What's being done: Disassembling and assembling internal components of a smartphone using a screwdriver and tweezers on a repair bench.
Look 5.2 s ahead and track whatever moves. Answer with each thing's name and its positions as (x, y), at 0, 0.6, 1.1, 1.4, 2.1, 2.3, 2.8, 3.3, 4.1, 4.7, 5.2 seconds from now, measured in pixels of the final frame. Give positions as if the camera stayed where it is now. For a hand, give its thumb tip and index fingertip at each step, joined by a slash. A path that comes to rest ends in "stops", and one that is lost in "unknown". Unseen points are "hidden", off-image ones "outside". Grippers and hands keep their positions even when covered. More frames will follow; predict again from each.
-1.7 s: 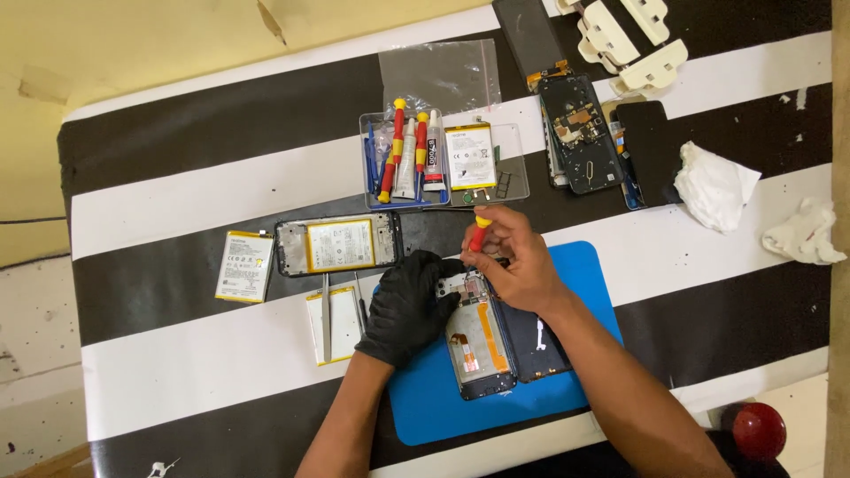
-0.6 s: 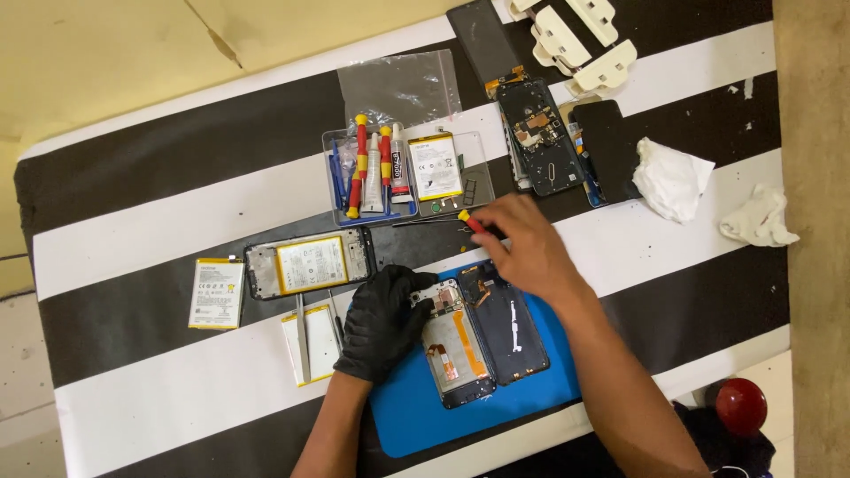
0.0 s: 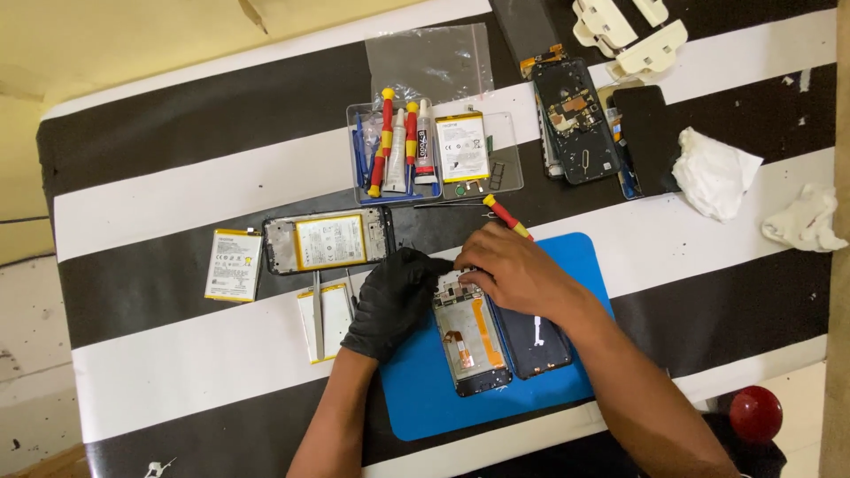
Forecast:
small silver metal bracket: (450, 279) (447, 283) (446, 283) (445, 282) (445, 281) (444, 280) (445, 275) (516, 288) (520, 299) (535, 288) (537, 301)
left hand: (438, 276)/(444, 265) (437, 272)/(440, 259) (417, 261)/(429, 243) (425, 269)/(433, 249) (432, 273)/(434, 254) (436, 274)/(433, 255) (435, 272)/(434, 254) (438, 274)/(433, 255) (436, 276)/(430, 253) (447, 288)/(433, 259) (437, 280)/(434, 250)
right hand: (460, 273)/(463, 270) (456, 273)/(461, 276) (458, 268)/(459, 272) (461, 270)/(461, 273) (448, 268)/(454, 272) (446, 268)/(456, 272) (448, 263)/(460, 272) (533, 278)/(537, 286) (535, 318)/(541, 314) (551, 311)/(552, 316) (553, 317)/(553, 328)

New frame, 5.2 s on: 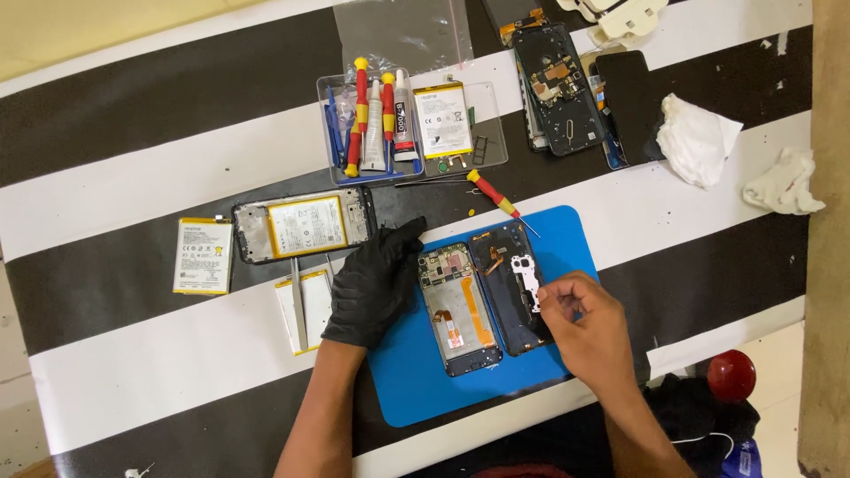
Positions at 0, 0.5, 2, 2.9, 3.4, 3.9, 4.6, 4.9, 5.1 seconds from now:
red and yellow screwdriver: (502, 202) (502, 202) (502, 202) (523, 160) (503, 166) (493, 152) (486, 145) stops
small silver metal bracket: (526, 276) (507, 279) (547, 248) (540, 254) stops
dark metal tweezers: (433, 181) (433, 181) (433, 181) (433, 181) (433, 181) (433, 181) (432, 188) (505, 168) (499, 174)
left hand: (422, 261)/(417, 229) (413, 256)/(419, 221) (432, 257)/(416, 230) (439, 261)/(432, 237) stops
right hand: (543, 291)/(543, 303) (536, 298)/(538, 294) (560, 273)/(564, 277) (526, 164)/(553, 110) (504, 167)/(526, 125) (475, 192)/(468, 190) (460, 190)/(454, 181) (488, 190)/(488, 175) (491, 199)/(493, 174)

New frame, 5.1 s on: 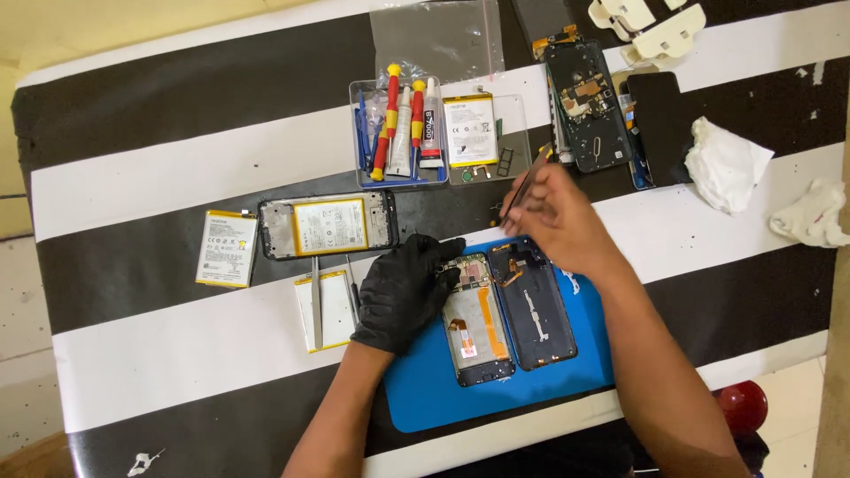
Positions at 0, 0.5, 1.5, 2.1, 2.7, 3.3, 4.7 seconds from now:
dark metal tweezers: (523, 187) (488, 232) (482, 236) (497, 221) (552, 189) (534, 194) (491, 239)
left hand: (458, 269)/(456, 246) (463, 284)/(462, 245) (460, 281)/(463, 244) (463, 280)/(463, 245) (428, 246)/(426, 250) (435, 253)/(420, 238) (460, 280)/(460, 245)
right hand: (516, 213)/(519, 187) (483, 243)/(479, 244) (479, 242)/(479, 251) (497, 234)/(490, 240) (546, 194)/(539, 191) (529, 201)/(520, 195) (492, 251)/(478, 242)

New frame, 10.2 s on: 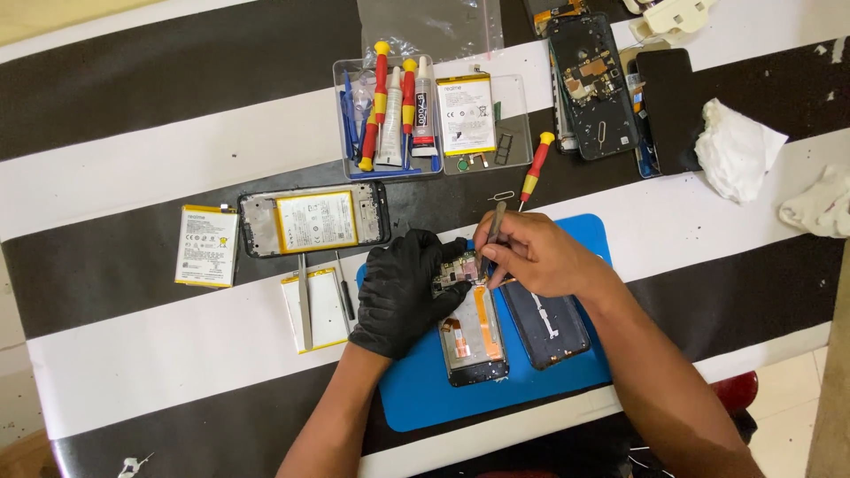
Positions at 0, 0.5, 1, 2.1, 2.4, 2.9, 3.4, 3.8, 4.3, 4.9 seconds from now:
dark metal tweezers: (491, 235) (487, 237) (479, 231) (506, 218) (484, 244) (489, 248) (515, 220) (515, 217) (510, 237) (531, 285)
left hand: (473, 282)/(450, 243) (467, 286)/(462, 243) (466, 287)/(457, 241) (439, 260)/(450, 231) (453, 291)/(457, 238) (452, 289)/(459, 236) (459, 288)/(427, 227) (445, 295)/(445, 244) (454, 295)/(435, 226) (451, 299)/(444, 245)
right hand: (486, 248)/(476, 247) (486, 249)/(471, 246) (478, 246)/(474, 252) (492, 227)/(488, 233) (478, 248)/(470, 252) (482, 259)/(478, 267) (502, 226)/(499, 230) (502, 219)/(498, 221) (490, 246)/(482, 242) (520, 277)/(517, 270)

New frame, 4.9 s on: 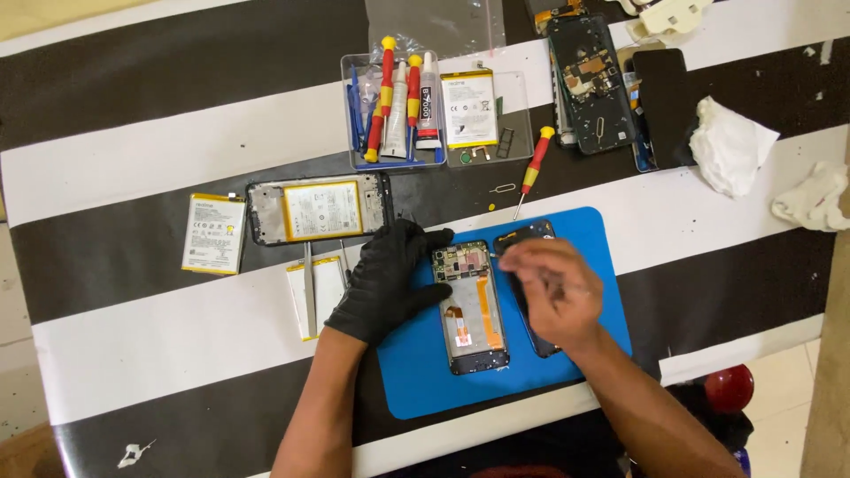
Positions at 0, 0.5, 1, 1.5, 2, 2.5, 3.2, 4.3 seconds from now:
dark metal tweezers: (531, 272) (531, 276) (524, 280) (523, 275) (505, 288) (506, 292) (509, 290) (495, 296)
left hand: (452, 289)/(446, 237) (459, 289)/(446, 236) (459, 279)/(435, 229) (459, 277)/(441, 229) (474, 273)/(423, 212) (466, 277)/(421, 212) (464, 271)/(414, 210) (466, 276)/(429, 217)
right hand: (520, 265)/(517, 257) (510, 264)/(505, 261) (503, 269)/(499, 270) (501, 267)/(498, 267) (491, 276)/(479, 279) (493, 278)/(479, 289) (500, 277)/(485, 290) (496, 294)/(471, 299)

